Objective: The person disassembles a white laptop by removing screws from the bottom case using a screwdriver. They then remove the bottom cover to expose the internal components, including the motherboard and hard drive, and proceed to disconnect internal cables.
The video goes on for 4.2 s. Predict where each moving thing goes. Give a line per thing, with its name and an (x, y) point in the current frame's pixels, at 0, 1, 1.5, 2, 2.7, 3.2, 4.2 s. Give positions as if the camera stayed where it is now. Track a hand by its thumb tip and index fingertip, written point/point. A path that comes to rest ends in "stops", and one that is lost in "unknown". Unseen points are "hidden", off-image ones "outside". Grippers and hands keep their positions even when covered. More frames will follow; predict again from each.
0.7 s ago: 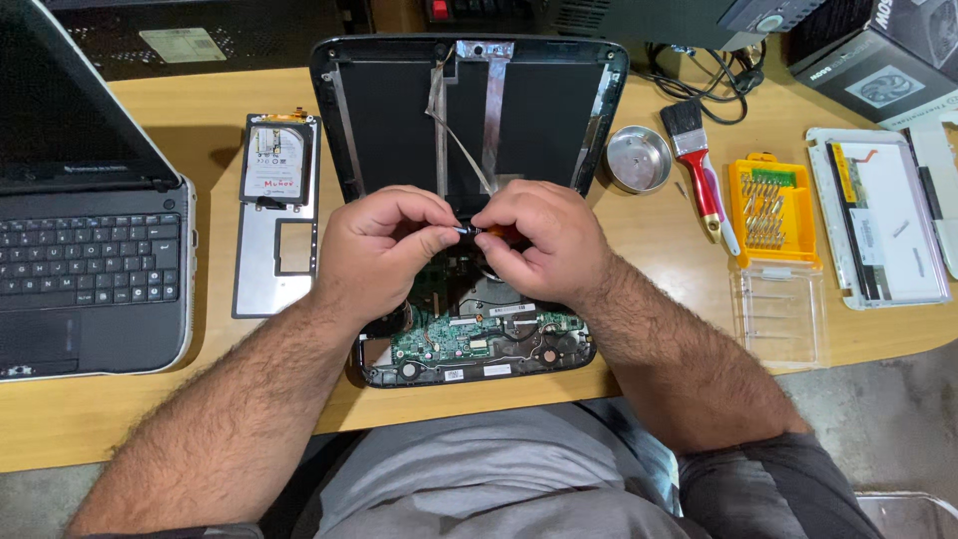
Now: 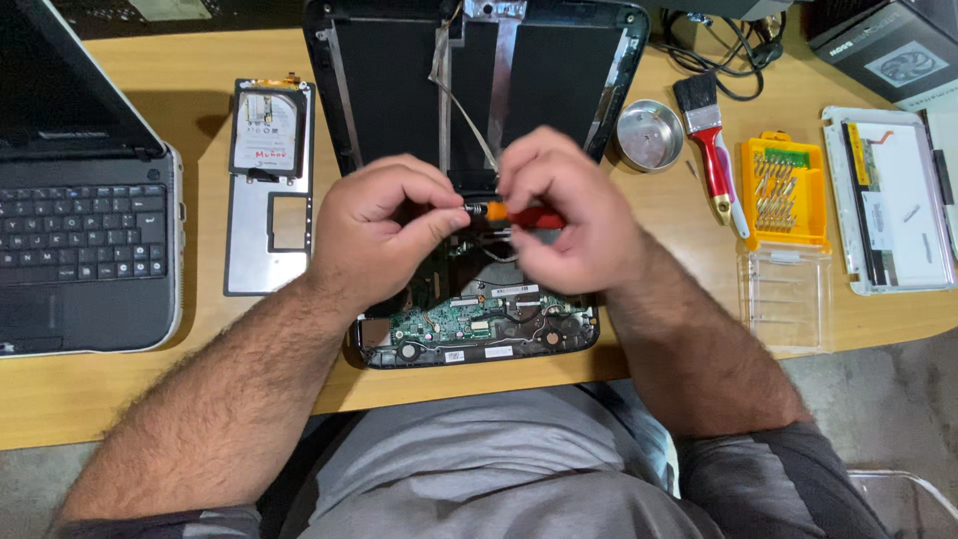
red and orange screwdriver: (519, 214) (613, 184) (599, 178) (591, 179) (591, 179) (597, 176) (593, 184)
left hand: (466, 208)/(459, 205) (481, 382)/(517, 311) (482, 370)/(510, 310) (480, 363)/(508, 308) (480, 366)/(513, 306) (477, 366)/(511, 306) (492, 364)/(508, 302)
right hand: (503, 227)/(507, 215) (597, 184)/(631, 162) (587, 180)/(618, 158) (585, 180)/(596, 155) (584, 182)/(591, 159) (604, 163)/(621, 151) (611, 174)/(610, 159)

